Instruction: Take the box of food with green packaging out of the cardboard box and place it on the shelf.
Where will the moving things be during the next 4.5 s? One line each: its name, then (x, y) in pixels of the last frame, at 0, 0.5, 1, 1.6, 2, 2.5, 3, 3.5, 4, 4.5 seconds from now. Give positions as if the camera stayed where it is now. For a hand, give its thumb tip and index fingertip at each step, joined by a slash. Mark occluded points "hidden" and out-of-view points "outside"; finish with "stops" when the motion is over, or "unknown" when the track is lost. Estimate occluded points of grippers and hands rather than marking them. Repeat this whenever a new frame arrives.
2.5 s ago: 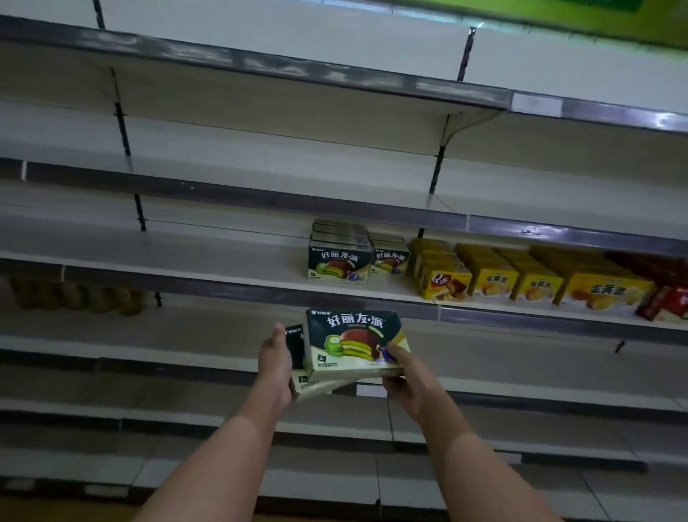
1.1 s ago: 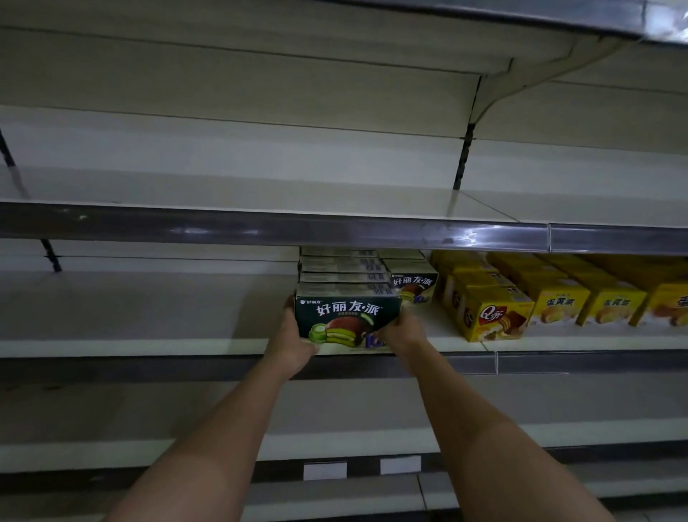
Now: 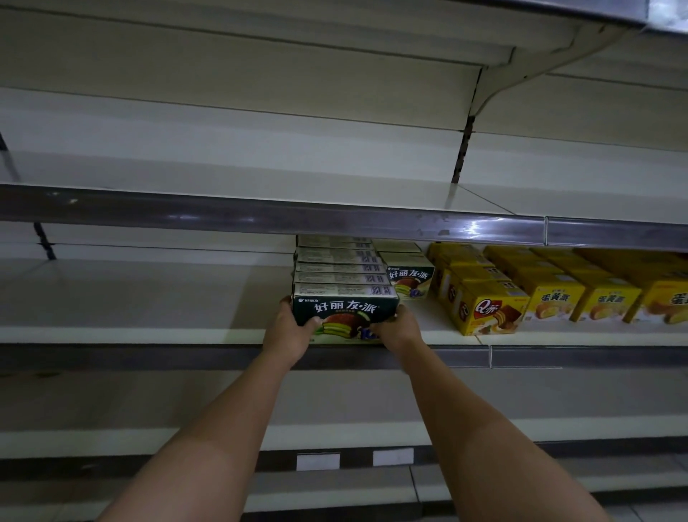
pair of green pie boxes: (344, 313) (342, 313) (238, 297) (231, 269) (245, 270) (253, 262) (255, 254) (247, 264) (243, 257) (243, 257)
left hand: (318, 315)/(301, 300) (311, 304)/(296, 289) (201, 289)/(189, 274) (198, 280)/(184, 247) (214, 288)/(205, 258) (222, 280)/(211, 266) (240, 271)/(227, 266) (208, 274)/(205, 266) (217, 295)/(221, 290) (395, 454)/(392, 438)
right hand: (371, 329)/(382, 312) (367, 314)/(374, 307) (270, 289)/(291, 287) (248, 270)/(268, 267) (267, 288)/(281, 289) (262, 277)/(266, 276) (262, 269)/(271, 268) (257, 276)/(263, 276) (268, 310)/(287, 304) outside/(548, 504)

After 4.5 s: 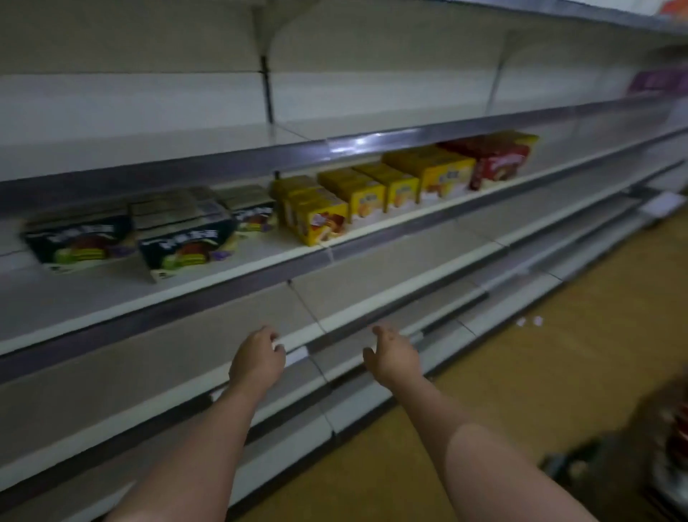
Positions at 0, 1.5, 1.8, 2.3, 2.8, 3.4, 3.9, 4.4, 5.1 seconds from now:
pair of green pie boxes: hidden outside outside outside outside outside outside (623, 394) (294, 437)
left hand: (276, 341)/(274, 335) outside outside/(686, 478) outside/(676, 499) outside outside outside/(671, 363) (589, 368)/(527, 385) (257, 454)/(215, 424)
right hand: (367, 342)/(375, 326) outside outside outside outside outside outside (599, 364)/(582, 359) (317, 402)/(317, 375)

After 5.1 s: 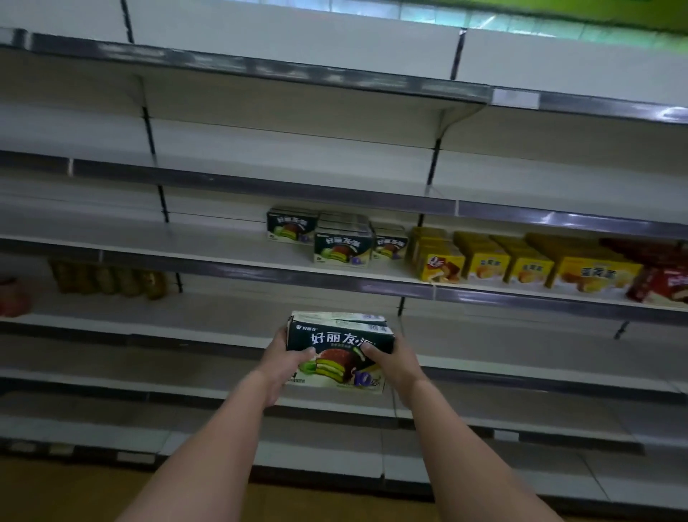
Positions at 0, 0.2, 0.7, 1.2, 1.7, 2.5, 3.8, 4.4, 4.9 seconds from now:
pair of green pie boxes: (339, 351) (312, 333) (282, 272) (289, 248) (292, 250) (301, 241) (302, 238) (302, 238) hidden
left hand: (316, 354)/(304, 330) (283, 332)/(274, 310) (254, 273)/(242, 253) (261, 244)/(253, 231) (262, 255)/(257, 234) (267, 241)/(260, 233) (284, 269)/(287, 269) (362, 388)/(367, 391) outside
right hand: (361, 348)/(369, 336) (324, 341)/(338, 315) (291, 269)/(304, 255) (291, 243)/(308, 239) (292, 246)/(305, 244) (294, 238)/(298, 244) (327, 284)/(338, 282) (417, 448)/(431, 450) outside

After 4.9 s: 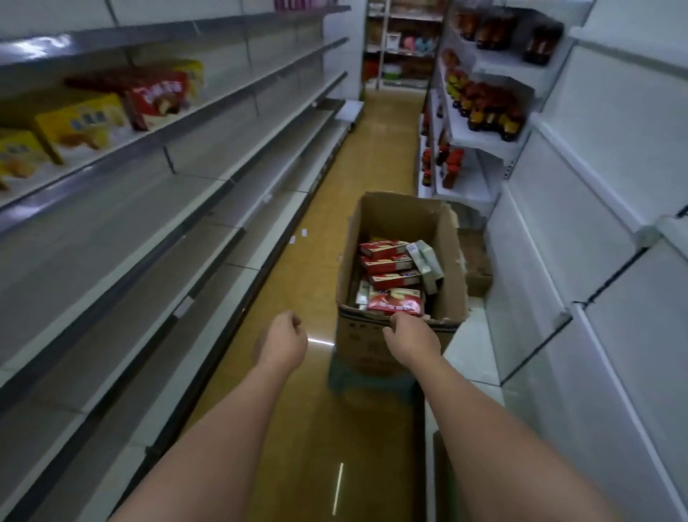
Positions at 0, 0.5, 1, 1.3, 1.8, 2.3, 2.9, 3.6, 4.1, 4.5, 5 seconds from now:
pair of green pie boxes: (425, 264) (425, 264) (425, 264) (424, 261) (420, 270) (414, 266) (392, 241) (323, 211) (192, 281) (10, 408) outside
left hand: (298, 324)/(298, 319) (388, 288)/(390, 286) (389, 250)/(391, 250) (398, 253)/(398, 253) (421, 250)/(414, 264) (426, 252)/(423, 262) (377, 215)/(382, 229) (297, 197)/(313, 212) (178, 269)/(146, 288) outside outside
right hand: (384, 325)/(387, 323) (455, 293)/(454, 295) (438, 245)/(442, 245) (439, 241)/(445, 246) (430, 247)/(431, 259) (429, 252)/(428, 256) (403, 212)/(402, 229) (334, 190)/(328, 198) (209, 242)/(225, 240) (20, 382)/(49, 364) outside

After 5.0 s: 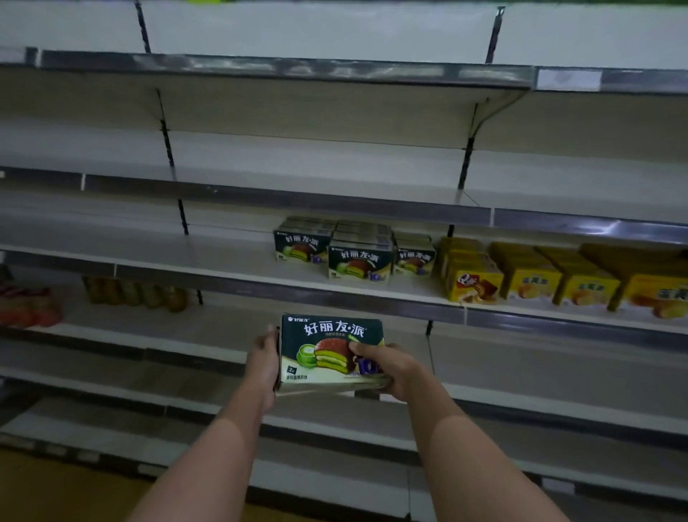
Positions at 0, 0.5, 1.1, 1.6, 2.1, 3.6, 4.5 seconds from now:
pair of green pie boxes: (330, 353) (295, 265) (285, 250) (286, 254) (292, 249) (283, 249) hidden
left hand: (269, 322)/(287, 337) (284, 260)/(261, 262) (271, 254)/(267, 245) (268, 271)/(265, 253) (276, 264)/(271, 258) (320, 348)/(322, 350) outside
right hand: (346, 347)/(360, 353) (305, 266)/(316, 263) (292, 256)/(318, 257) (311, 269)/(315, 274) (309, 263)/(314, 271) (368, 371)/(392, 375) outside

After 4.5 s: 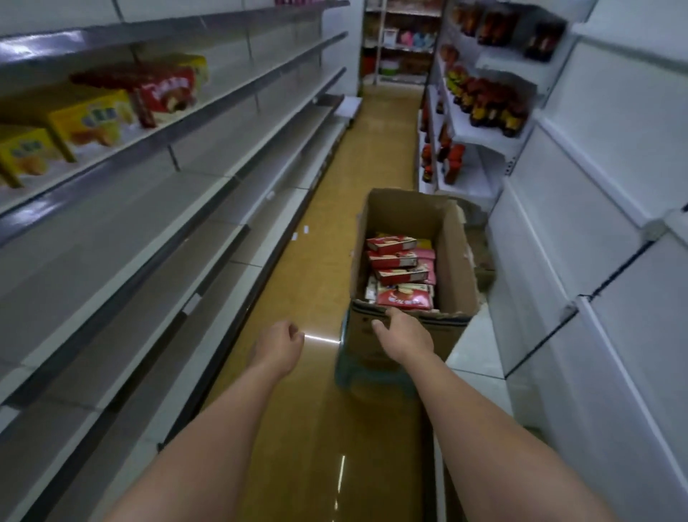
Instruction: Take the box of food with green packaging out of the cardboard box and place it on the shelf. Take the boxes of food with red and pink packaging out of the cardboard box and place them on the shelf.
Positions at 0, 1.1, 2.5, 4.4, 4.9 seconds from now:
red pie box: hidden (399, 308) (403, 319) (408, 269) (374, 209)
red pie box: hidden (400, 316) (406, 312) (422, 283) (425, 216)
left hand: (301, 329)/(296, 329) (386, 286)/(382, 287) (387, 333)/(382, 311) (403, 282)/(403, 287) (368, 228)/(363, 227)
right hand: (375, 317)/(385, 311) (426, 271)/(430, 276) (414, 313)/(419, 325) (423, 286)/(423, 297) (427, 217)/(422, 228)

